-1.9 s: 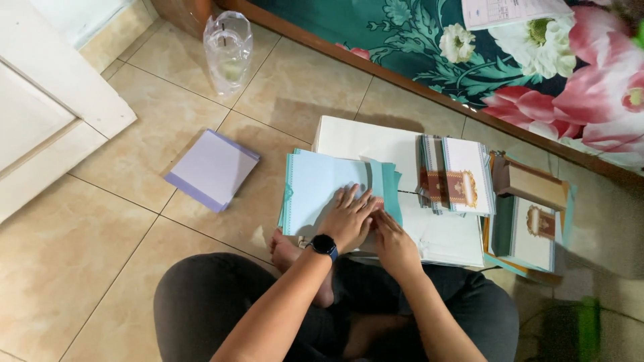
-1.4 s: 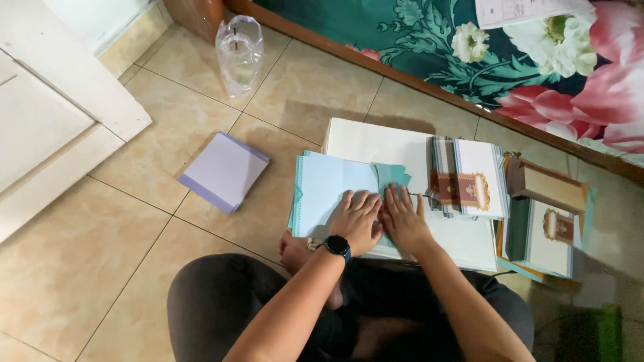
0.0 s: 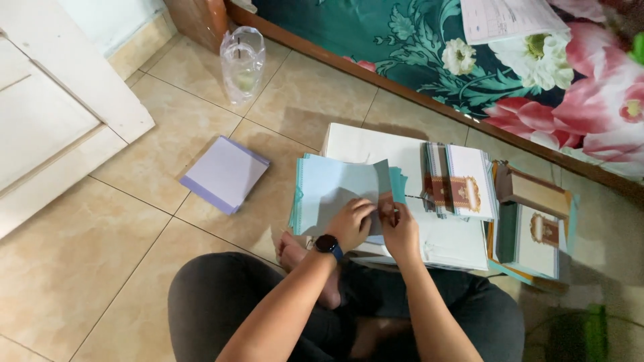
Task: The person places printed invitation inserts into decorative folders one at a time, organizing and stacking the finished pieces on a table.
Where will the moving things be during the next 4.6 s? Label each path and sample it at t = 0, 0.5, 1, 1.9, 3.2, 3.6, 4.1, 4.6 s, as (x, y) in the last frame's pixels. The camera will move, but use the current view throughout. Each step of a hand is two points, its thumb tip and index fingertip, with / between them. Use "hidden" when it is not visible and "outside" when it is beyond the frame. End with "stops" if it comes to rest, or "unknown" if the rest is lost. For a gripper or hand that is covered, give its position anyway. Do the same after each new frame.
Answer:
folding invitation card with teal border: (347, 199) (347, 202) (339, 205) (333, 198) (464, 180) stops
folding invitation card with teal border: hidden (382, 199) (382, 199) (382, 199) (346, 200) (342, 196) stops
left hand: (367, 216)/(377, 209) (333, 210)/(342, 189) (334, 211)/(342, 187) (339, 206)/(338, 179) (378, 229)/(379, 201) (366, 220)/(381, 200) (367, 220)/(380, 194) (376, 218)/(370, 201)
right hand: (388, 211)/(388, 208) (331, 254)/(334, 226) (347, 229)/(352, 201) (354, 209)/(362, 207) (384, 225)/(405, 208) (382, 232)/(376, 215) (383, 224)/(384, 211) (399, 231)/(392, 213)

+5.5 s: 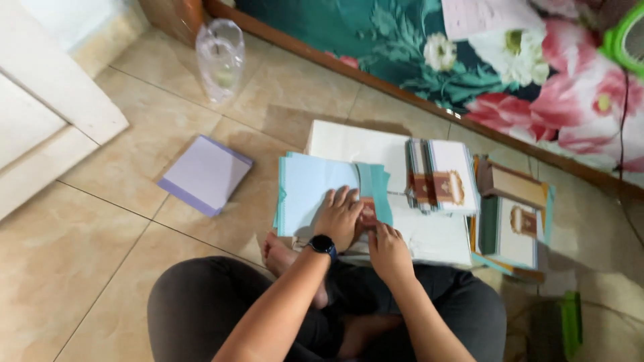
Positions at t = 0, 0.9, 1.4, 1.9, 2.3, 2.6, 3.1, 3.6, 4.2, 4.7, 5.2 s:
folding invitation card with teal border: (329, 198) (342, 199) (344, 199) (341, 201) (337, 199) (409, 175) (436, 177) hidden hidden hidden hidden
stack of folded invitation cards: (443, 178) (443, 178) (443, 178) (443, 178) (443, 178) (443, 178) (443, 178) (437, 174) (479, 167) (459, 185) (451, 188)
left hand: (357, 218)/(360, 206) (347, 203)/(347, 189) (338, 210)/(336, 184) (341, 209)/(339, 182) (341, 211)/(341, 182) (348, 208)/(335, 180) (336, 208)/(328, 185) (417, 184)/(401, 166) (463, 180)/(443, 149) (448, 200)/(441, 158) (440, 190)/(431, 163)
right hand: (370, 237)/(376, 224) (334, 239)/(335, 227) (342, 188)/(343, 161) (370, 234)/(376, 225) (358, 219)/(372, 217) (438, 208)/(436, 207) (462, 197)/(473, 193) (463, 191)/(464, 192) (467, 202)/(473, 187) (459, 209)/(476, 180) (454, 198)/(467, 183)

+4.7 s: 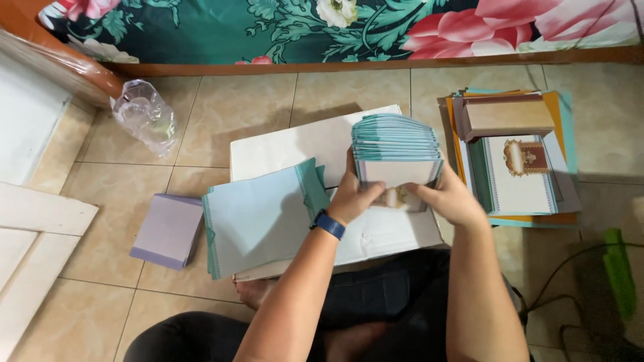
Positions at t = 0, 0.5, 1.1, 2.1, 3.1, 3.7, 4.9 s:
stack of folded invitation cards: (396, 163) (397, 166) (382, 153) (384, 189) (362, 142) (391, 202) (520, 173)
left hand: (386, 187)/(364, 141) (379, 176)/(362, 148) (379, 178)/(363, 160) (346, 201)/(352, 194) (365, 170)/(340, 158) (358, 200)/(367, 181) (379, 219)/(370, 194)
right hand: (407, 191)/(417, 148) (407, 175)/(417, 151) (397, 177)/(400, 156) (391, 195)/(407, 137) (421, 180)/(408, 153) (437, 204)/(425, 186) (519, 200)/(532, 201)

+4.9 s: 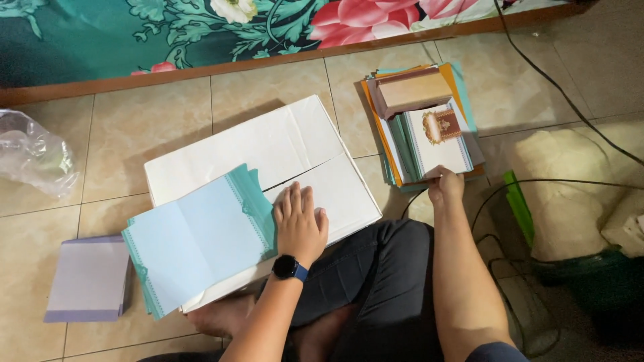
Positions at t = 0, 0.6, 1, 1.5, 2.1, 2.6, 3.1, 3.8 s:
stack of unfolded blue and teal sheets: (201, 241) (201, 241) (201, 241) (201, 241) (198, 250) (207, 242) (227, 239) (226, 240)
left hand: (323, 210)/(309, 187) (322, 208)/(309, 185) (321, 209)/(308, 186) (311, 224)/(311, 205) (210, 243)/(169, 238) (210, 224)/(179, 217) (230, 245)/(179, 220) (200, 227)/(169, 217)
right hand: (442, 165)/(452, 164) (439, 163)/(451, 164) (439, 164)/(447, 164) (452, 174)/(474, 161) (267, 222)/(283, 200) (261, 226)/(278, 206) (288, 222)/(297, 204) (289, 210)/(295, 181)

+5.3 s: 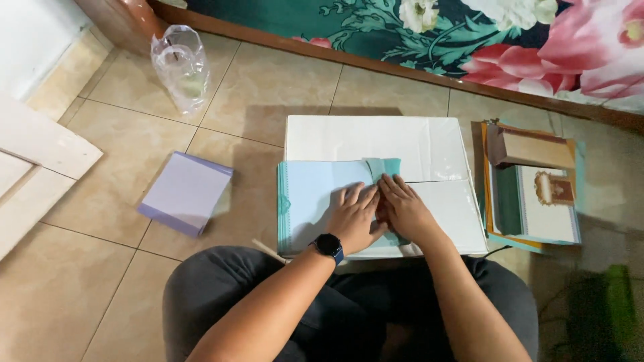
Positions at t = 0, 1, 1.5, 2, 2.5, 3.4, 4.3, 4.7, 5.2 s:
folding invitation card with teal border: (335, 204) (339, 206) (343, 193) (342, 200) (344, 200) (349, 201) (368, 182) (374, 175) (368, 163)
left hand: (388, 223)/(377, 193) (377, 217)/(378, 194) (344, 176)/(328, 149) (357, 199)/(345, 172) (357, 194)/(340, 165) (346, 190)/(341, 166) (347, 174)/(315, 147) (356, 181)/(349, 185) (351, 174)/(346, 172)
right hand: (389, 204)/(379, 180) (391, 225)/(400, 204) (368, 238)/(363, 207) (363, 226)/(363, 204) (362, 232)/(373, 202) (377, 239)/(385, 214) (402, 206)/(403, 196) (405, 199)/(408, 195) (386, 205)/(387, 205)

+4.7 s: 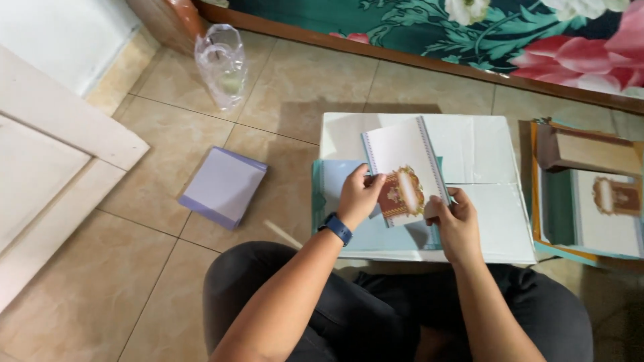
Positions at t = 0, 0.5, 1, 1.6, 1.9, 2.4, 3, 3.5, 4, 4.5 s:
folding invitation card with teal border: (404, 171) (399, 158) (397, 156) (499, 153) (492, 157) stops
folding invitation card with teal border: hidden hidden hidden (381, 198) (383, 202) (371, 202) stops
left hand: (386, 176)/(378, 180) (381, 168)/(376, 167) (374, 169)/(374, 164) (373, 179)/(369, 162) (331, 174)/(310, 154) (325, 177)/(311, 180) (400, 204)/(402, 182) (409, 219)/(409, 192) stops
right hand: (437, 197)/(441, 193) (416, 202)/(417, 202) (417, 195)/(418, 196) (503, 185)/(513, 185) (503, 190)/(573, 181) (426, 208)/(442, 195) (422, 213)/(443, 193) (424, 209)/(440, 190) (422, 207)/(436, 186) (433, 205)/(436, 203)

